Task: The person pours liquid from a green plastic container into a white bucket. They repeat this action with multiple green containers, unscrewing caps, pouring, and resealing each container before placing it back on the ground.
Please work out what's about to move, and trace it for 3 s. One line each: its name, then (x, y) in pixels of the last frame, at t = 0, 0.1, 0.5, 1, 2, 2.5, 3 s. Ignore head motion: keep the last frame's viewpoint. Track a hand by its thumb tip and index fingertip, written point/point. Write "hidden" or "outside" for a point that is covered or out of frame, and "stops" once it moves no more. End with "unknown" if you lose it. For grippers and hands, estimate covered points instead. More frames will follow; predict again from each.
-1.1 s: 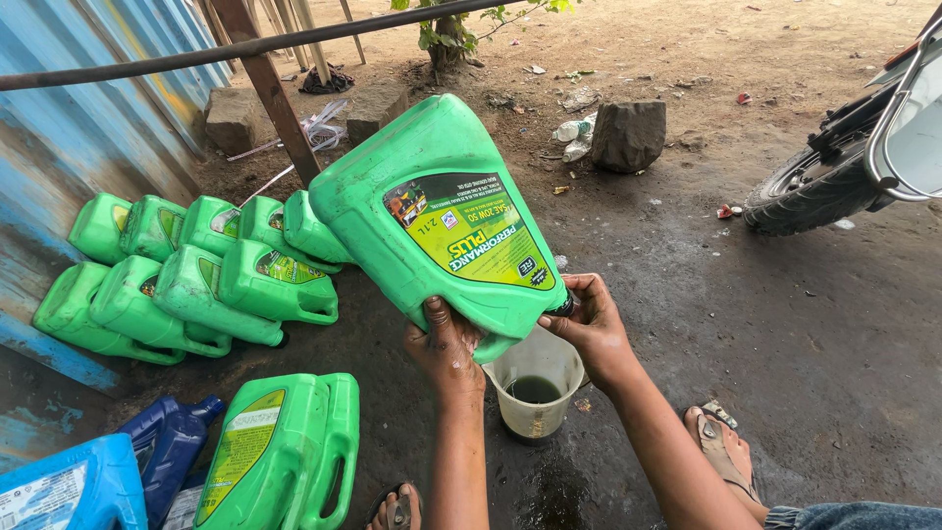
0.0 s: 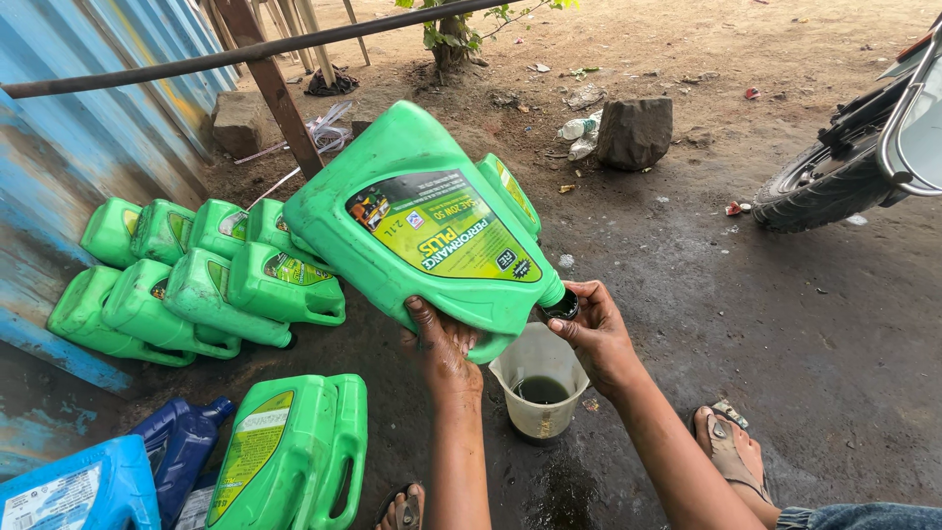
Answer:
green plastic oil jug: (422, 228) (421, 226) (434, 230) (448, 239) (449, 256) (478, 298) (511, 299)
black screw cap: (561, 306) (563, 307) (559, 330) (537, 348) (558, 371) stops
left hand: (411, 300)/(439, 323) (415, 299)/(441, 328) (429, 295)/(445, 307) (452, 296)/(450, 292) (449, 314)/(456, 325) (475, 337)/(469, 331) (507, 333)/(487, 332)
right hand: (551, 323)/(565, 291) (553, 325)/(564, 291) (556, 352)/(547, 310) (549, 363)/(524, 335) (562, 392)/(553, 358) (558, 382)/(557, 349) (558, 383)/(556, 350)

